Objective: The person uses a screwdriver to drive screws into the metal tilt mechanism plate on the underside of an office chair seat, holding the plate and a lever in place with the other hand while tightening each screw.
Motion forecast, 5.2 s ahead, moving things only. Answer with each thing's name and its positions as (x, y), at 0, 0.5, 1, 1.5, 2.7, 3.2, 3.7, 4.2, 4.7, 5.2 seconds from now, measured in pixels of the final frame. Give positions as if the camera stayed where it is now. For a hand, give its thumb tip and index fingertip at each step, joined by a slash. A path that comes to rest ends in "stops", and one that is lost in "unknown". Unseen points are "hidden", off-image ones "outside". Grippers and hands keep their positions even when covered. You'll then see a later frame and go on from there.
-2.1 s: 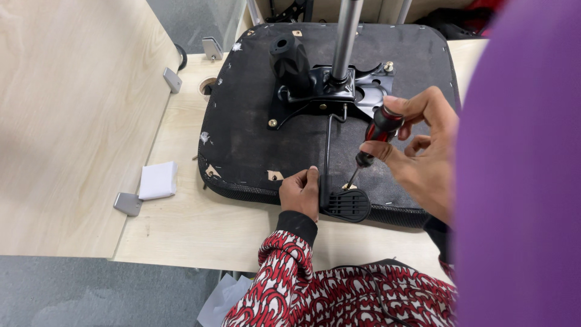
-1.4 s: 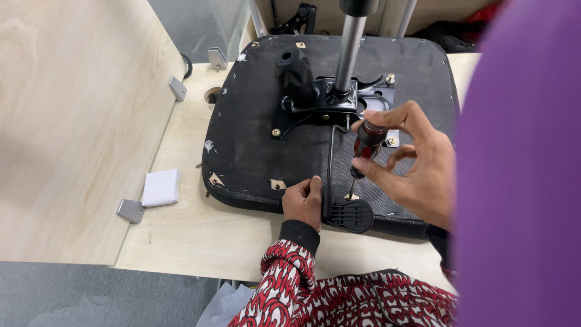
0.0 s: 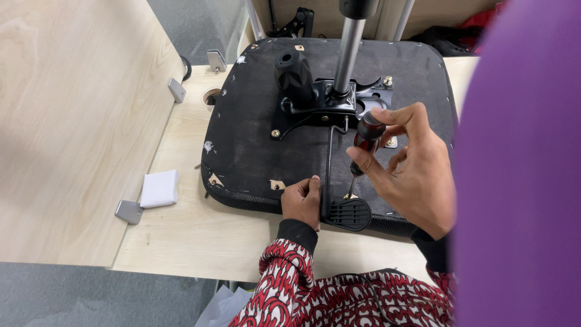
red and black screwdriver: (364, 148) (373, 149) (375, 153) (372, 155) (374, 151) (382, 145) (379, 141) (373, 145) (370, 145) (367, 148)
chair lever with black paddle: (339, 213) (333, 207) (336, 209) (336, 211) (336, 210) (334, 210) (337, 210) (327, 186) (332, 216) (332, 216)
left hand: (316, 176)/(326, 190) (342, 186)/(314, 181) (354, 212)/(333, 199) (349, 214)/(335, 209) (370, 210)/(352, 218) (365, 216)/(339, 228) (367, 218)/(340, 207) (365, 217)/(364, 208) (289, 192)/(292, 192) (295, 199)/(298, 201)
right hand: (353, 152)/(382, 121) (372, 139)/(397, 116) (380, 147)/(405, 121) (362, 158)/(388, 117) (364, 153)/(386, 115) (375, 150)/(401, 117) (374, 148)/(390, 114) (363, 152)/(379, 119) (362, 152)/(377, 123) (358, 161)/(376, 131)

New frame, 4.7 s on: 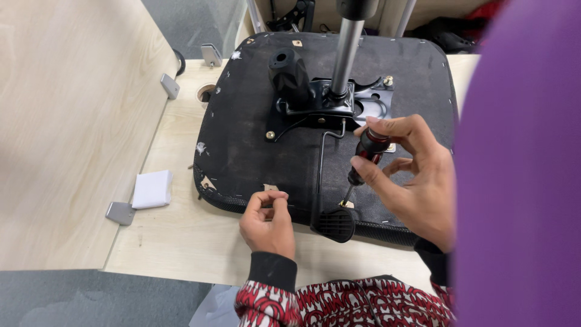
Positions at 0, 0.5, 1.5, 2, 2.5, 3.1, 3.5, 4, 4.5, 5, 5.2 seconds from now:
left hand: (283, 198)/(286, 198) (290, 205)/(293, 207) (290, 210)/(292, 213) stops
right hand: (356, 164)/(373, 134) (353, 173)/(372, 142) (362, 168)/(385, 136) (360, 171)/(379, 137) (353, 172)/(371, 132) (356, 172)/(371, 138) (352, 174)/(364, 138) (347, 176)/(363, 142) (348, 177)/(362, 141) (355, 167)/(376, 134) (347, 171)/(378, 143)

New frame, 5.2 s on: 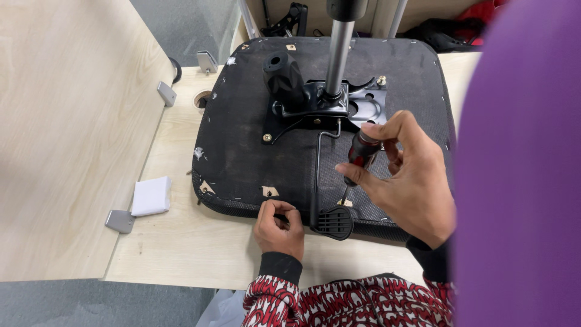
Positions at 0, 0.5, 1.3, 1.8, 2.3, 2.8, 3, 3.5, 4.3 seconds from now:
red and black screwdriver: (360, 157) (353, 157) (349, 158) (342, 161) (344, 157) (345, 154) (348, 154) (353, 151) (356, 155)
right hand: (341, 168)/(370, 140) (335, 168)/(364, 138) (331, 172)/(355, 140) (326, 177)/(346, 143) (326, 172)/(346, 137) (324, 171)/(349, 134) (333, 169)/(356, 130) (335, 163)/(360, 129) (344, 170)/(365, 139)

